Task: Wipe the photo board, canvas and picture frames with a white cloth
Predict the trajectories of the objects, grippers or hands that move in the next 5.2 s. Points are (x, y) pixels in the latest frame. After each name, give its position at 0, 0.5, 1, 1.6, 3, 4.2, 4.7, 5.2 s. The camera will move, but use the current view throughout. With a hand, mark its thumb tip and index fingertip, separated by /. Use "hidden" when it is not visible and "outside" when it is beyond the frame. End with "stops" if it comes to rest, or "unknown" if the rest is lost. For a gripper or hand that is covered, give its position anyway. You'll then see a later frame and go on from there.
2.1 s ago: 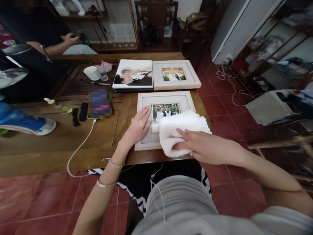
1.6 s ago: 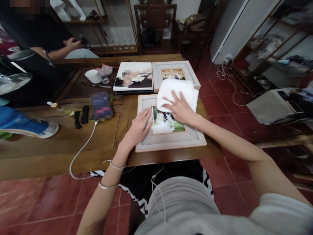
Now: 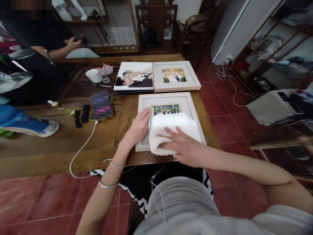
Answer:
white cloth: (172, 132) (170, 96) (165, 126) (204, 110) (199, 124) (193, 131) (189, 96) (190, 118)
left hand: (149, 121)/(154, 110) (149, 119)/(151, 106) (146, 117)/(145, 104) (153, 122)/(155, 111) stops
right hand: (177, 150)/(157, 145) (164, 111)/(151, 105) (165, 142)/(152, 143) (205, 110)/(203, 112) (211, 137)/(189, 138) (202, 150)/(179, 145) (184, 111)/(176, 101) (188, 135)/(176, 131)

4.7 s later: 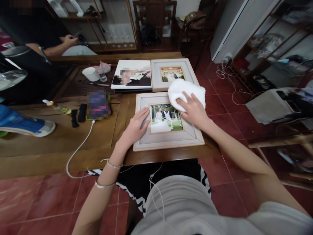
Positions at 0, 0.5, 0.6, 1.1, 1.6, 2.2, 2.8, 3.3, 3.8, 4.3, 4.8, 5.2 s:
white cloth: (187, 95) (188, 117) (190, 131) (183, 98) (181, 123) (176, 90) (173, 133) (167, 90) (164, 128) (205, 120) (171, 122) (170, 94)
left hand: (151, 121)/(152, 110) (150, 120)/(151, 110) (150, 120)/(151, 110) (150, 121)/(152, 111) (149, 119)/(151, 110) (149, 120)/(152, 110) (148, 120)/(151, 110) (145, 116)/(148, 105) (144, 115)/(146, 106) (149, 120)/(153, 111) (146, 119)/(151, 110) (149, 121)/(151, 109)
right hand: (183, 110)/(174, 100) (186, 134)/(174, 131) (192, 149)/(177, 148) (178, 110)/(168, 102) (180, 139)/(167, 137) (172, 104)/(161, 97) (179, 149)/(161, 149) (160, 106)/(150, 100) (157, 146)/(148, 144) (206, 138)/(194, 143) (168, 142)/(162, 144) (173, 99)/(161, 89)

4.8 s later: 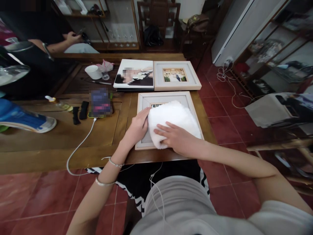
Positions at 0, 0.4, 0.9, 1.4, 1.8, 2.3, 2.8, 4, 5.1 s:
white cloth: (172, 123) (172, 94) (164, 92) (195, 94) (201, 141) (184, 90) (184, 137) (174, 124) (201, 117)
right hand: (169, 142)/(163, 144) (175, 100)/(164, 89) (162, 102)/(152, 103) (194, 106)/(183, 108) (216, 156)/(191, 158) (185, 105)/(170, 100) (197, 154)/(173, 158) (180, 141)/(160, 140) (211, 131)/(189, 134)

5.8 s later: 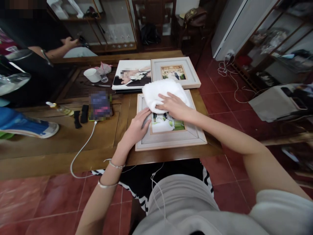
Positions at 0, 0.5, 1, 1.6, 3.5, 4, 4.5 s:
white cloth: (165, 95) (195, 123) (193, 61) (167, 135) (217, 126) (200, 133) (203, 132)
wooden picture frame with green garden wedding photo: (168, 118) (167, 118) (168, 118) (167, 118) (154, 114) (169, 89) (184, 65)
left hand: (151, 120)/(154, 113) (151, 120)/(153, 111) (151, 120)/(153, 112) (148, 121)/(152, 111) (125, 123)/(127, 127) unknown
right hand: (169, 107)/(156, 108) (208, 140)/(185, 141) (189, 94)/(177, 91) (183, 145)/(161, 149) (231, 146)/(222, 155) (208, 140)/(203, 142) (214, 75)/(215, 70)

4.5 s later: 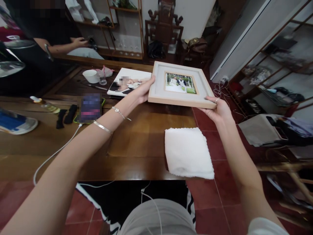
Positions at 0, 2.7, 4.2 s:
wooden picture frame with green garden wedding photo: (180, 84) (172, 87) (169, 88)
right hand: (206, 98)/(208, 94) (188, 96)/(192, 91) (179, 168)/(176, 166)

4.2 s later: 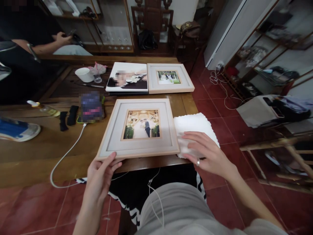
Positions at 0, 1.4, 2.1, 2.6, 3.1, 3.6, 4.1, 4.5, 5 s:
white cloth: (196, 133) (181, 105) (183, 100) (181, 100) (182, 131) (179, 94) (183, 129) (178, 94) (187, 136)
wooden picture frame with golden wedding photo: (142, 124) (160, 126) (159, 122) stops
left hand: (119, 154)/(114, 152) (139, 154)/(128, 134) (145, 121)/(146, 113) stops
right hand: (188, 152)/(186, 150) (192, 117)/(179, 114) (187, 114)/(175, 104) (182, 113)/(170, 108) (189, 148)/(169, 147) (175, 107)/(166, 101) (187, 145)/(172, 143) (180, 107)/(167, 100) (202, 152)/(178, 155)

